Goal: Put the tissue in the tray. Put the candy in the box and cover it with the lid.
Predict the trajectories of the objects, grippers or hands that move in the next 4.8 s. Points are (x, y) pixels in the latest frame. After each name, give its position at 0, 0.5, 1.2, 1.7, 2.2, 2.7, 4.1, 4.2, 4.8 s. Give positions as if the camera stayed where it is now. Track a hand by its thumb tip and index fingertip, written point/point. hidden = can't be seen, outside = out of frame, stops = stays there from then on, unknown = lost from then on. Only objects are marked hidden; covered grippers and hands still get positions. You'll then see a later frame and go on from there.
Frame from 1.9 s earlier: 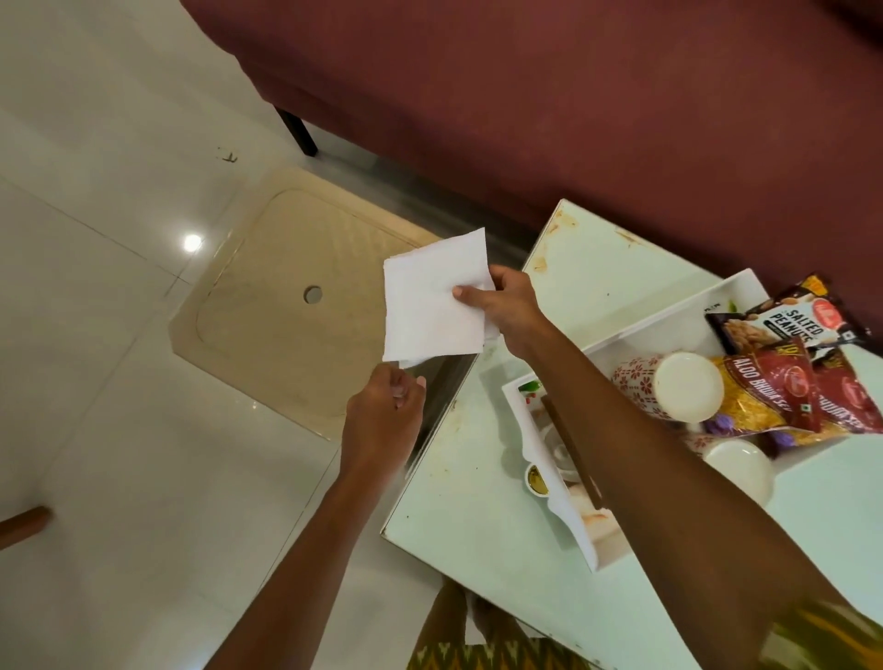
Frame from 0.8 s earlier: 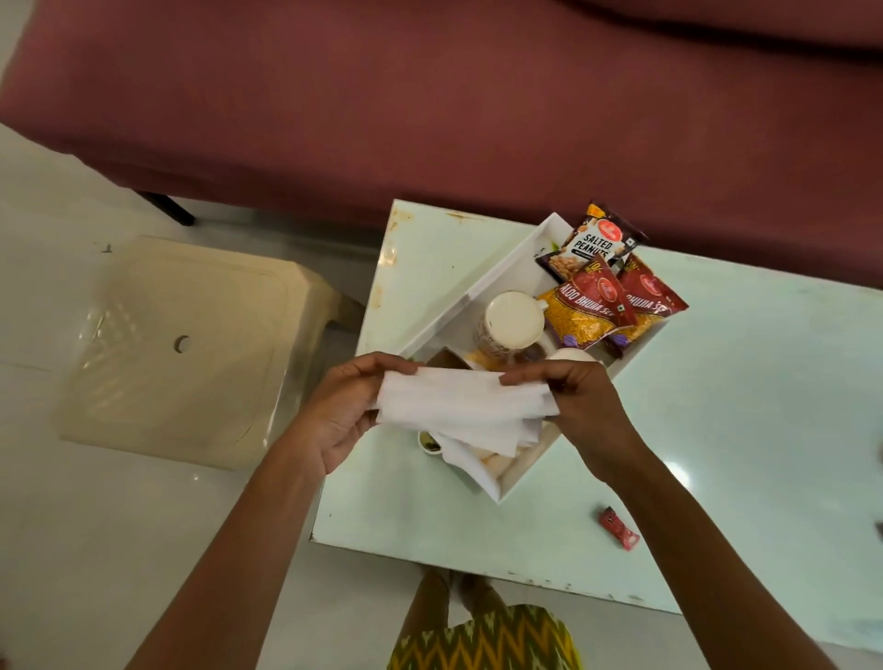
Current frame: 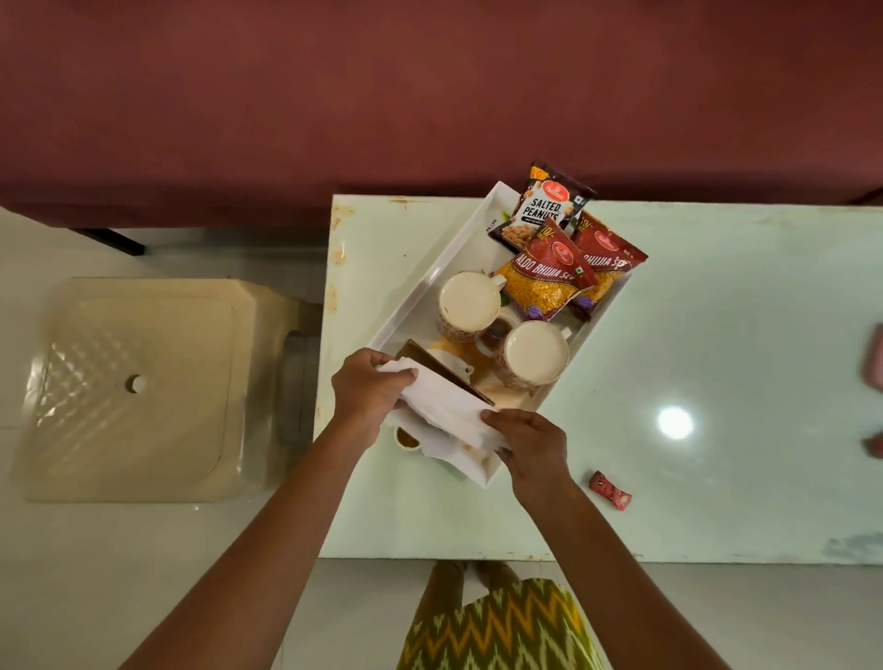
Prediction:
white paper tissue: (444, 403) (451, 401) (450, 394) (450, 394) (450, 397) (469, 428) (600, 340) (602, 339) (598, 351)
white serving tray with mugs and snacks: (494, 332) (494, 332) (494, 332) (494, 332) (495, 331) (535, 369) (688, 341) (689, 341) (684, 351)
left hand: (415, 366)/(395, 358) (403, 350)/(401, 349) (389, 400)/(383, 399) (397, 418)/(370, 439) (403, 426)/(405, 424) (398, 443)/(400, 447) (542, 321)/(529, 323) (545, 322)/(533, 323) (545, 333)/(534, 335)
right hand: (479, 419)/(489, 418) (475, 420)/(487, 427) (566, 353)/(565, 366) (609, 175)/(591, 192) (573, 225)/(574, 221) (668, 267)/(660, 271) (838, 340)/(829, 336) (837, 338)/(829, 335) (831, 349)/(826, 349)

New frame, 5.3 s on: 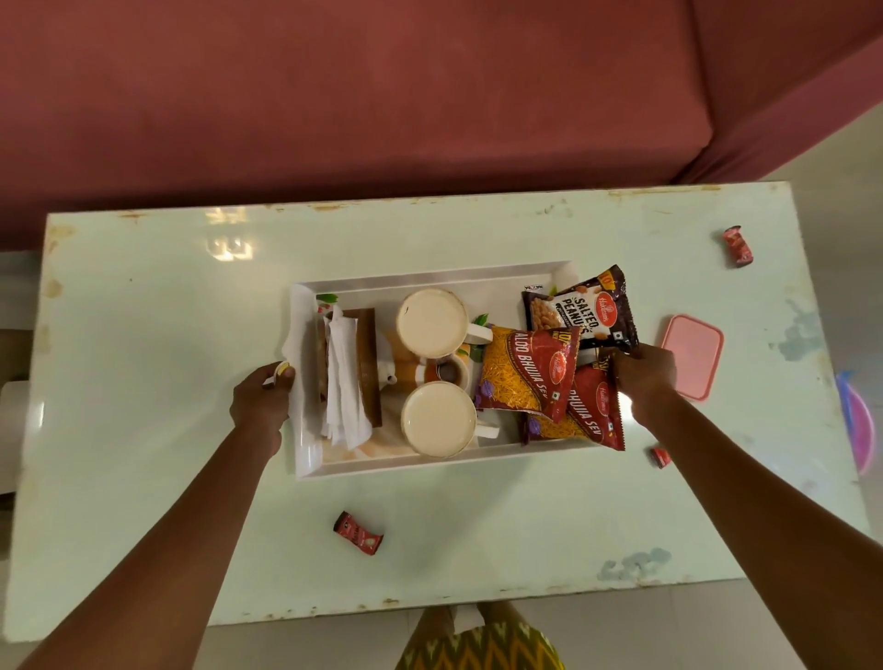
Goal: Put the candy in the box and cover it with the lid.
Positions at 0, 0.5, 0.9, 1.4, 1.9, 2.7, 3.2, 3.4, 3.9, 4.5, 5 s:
red wrapped candy: (357, 533) (357, 533) (353, 530) (377, 530) (683, 511) hidden hidden hidden hidden (854, 425) (786, 506)
red wrapped candy: (661, 455) (661, 455) (661, 455) (661, 455) (661, 455) (657, 450) (750, 349) (765, 360) (807, 390) (864, 432) (798, 488)
red wrapped candy: (738, 246) (738, 246) (738, 246) (738, 246) (738, 246) (738, 246) (738, 246) (738, 246) (727, 241) (835, 410) (791, 472)
left hand: (289, 366)/(284, 364) (286, 506)/(285, 496) (297, 572)/(302, 559) (309, 564)/(318, 555) (455, 515)/(463, 508) (622, 485)/(628, 478) (675, 440)/(687, 436) (680, 423)/(697, 421) (678, 409)/(695, 407) (739, 442)/(747, 442) (750, 475)/(728, 455)
right hand: (615, 350)/(611, 347) (529, 460)/(531, 438) (343, 545)/(363, 514) (361, 545)/(376, 537) (678, 516)/(672, 497) (673, 439)/(656, 427) (769, 360)/(749, 332) (802, 295)/(772, 264) (732, 251)/(741, 240) (834, 411)/(845, 420) (829, 484)/(819, 470)

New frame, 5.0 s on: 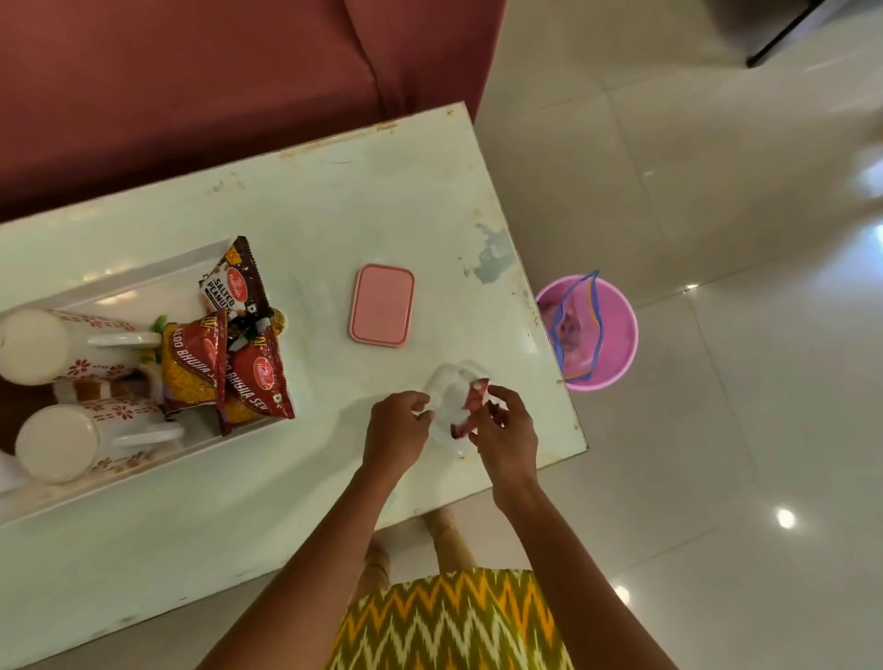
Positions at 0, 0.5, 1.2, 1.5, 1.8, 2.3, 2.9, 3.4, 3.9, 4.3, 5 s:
red wrapped candy: (464, 426) (368, 406) (368, 406) (368, 406) (368, 406) hidden hidden hidden hidden hidden hidden
red wrapped candy: (473, 406) (348, 407) (348, 407) (348, 407) (348, 407) hidden hidden hidden hidden hidden hidden
red wrapped candy: (477, 391) (333, 385) (333, 385) (333, 385) (333, 385) (333, 385) hidden hidden hidden hidden hidden
clear plastic box: (454, 405) (436, 400) (361, 401) (362, 399) (360, 398) (348, 398) (363, 406) (364, 406) (361, 406) (379, 418) (379, 421)
pink lid: (382, 305) (382, 305) (380, 300) (383, 291) (381, 356) (361, 395) (357, 403) (356, 403) (354, 404) (372, 418) (372, 419)
left hand: (430, 406)/(423, 391) (399, 416)/(395, 406) (338, 435)/(332, 429) (340, 436)/(335, 432) (342, 441)/(332, 432) (335, 439)/(328, 419) (348, 441)/(343, 443) (349, 444)/(339, 451) (304, 400)/(310, 400) (329, 390)/(328, 389) (347, 445)/(340, 437)
right hand: (479, 398)/(486, 385) (486, 386)/(476, 381) (346, 317)/(415, 292) (378, 305)/(402, 290) (384, 385)/(376, 333) (329, 420)/(348, 368) (390, 422)/(403, 403) (391, 429)/(393, 424) (356, 367)/(370, 349) (372, 378)/(382, 368) (378, 418)/(397, 405)

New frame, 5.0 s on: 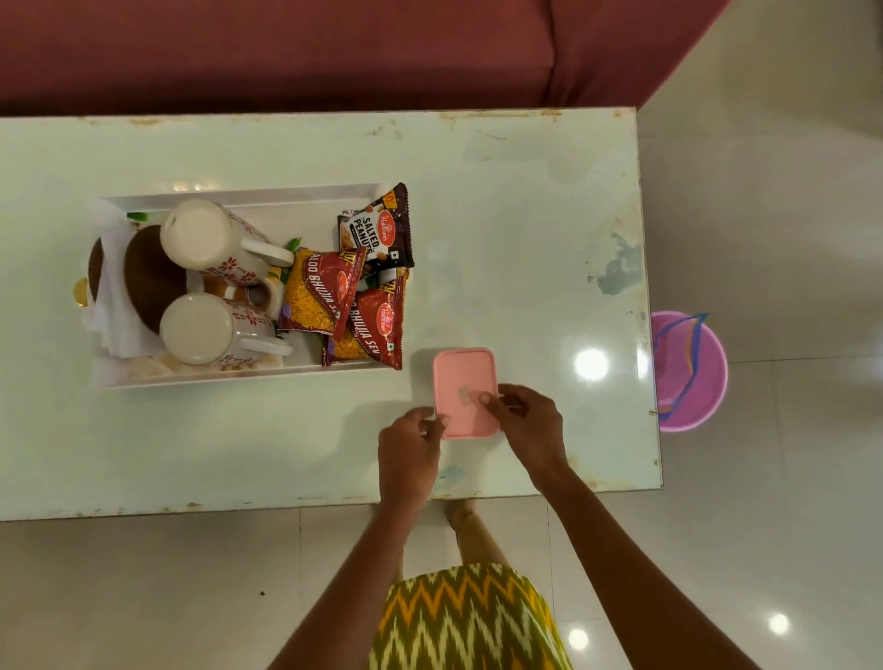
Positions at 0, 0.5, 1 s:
clear plastic box: (465, 397) (467, 396) (457, 288)
pink lid: (466, 392) (469, 394) (458, 282)
left hand: (442, 409)/(431, 400) (446, 423)/(448, 433) (457, 331)/(451, 322)
right hand: (479, 394)/(492, 387) (485, 419)/(495, 425) (475, 313)/(482, 319)

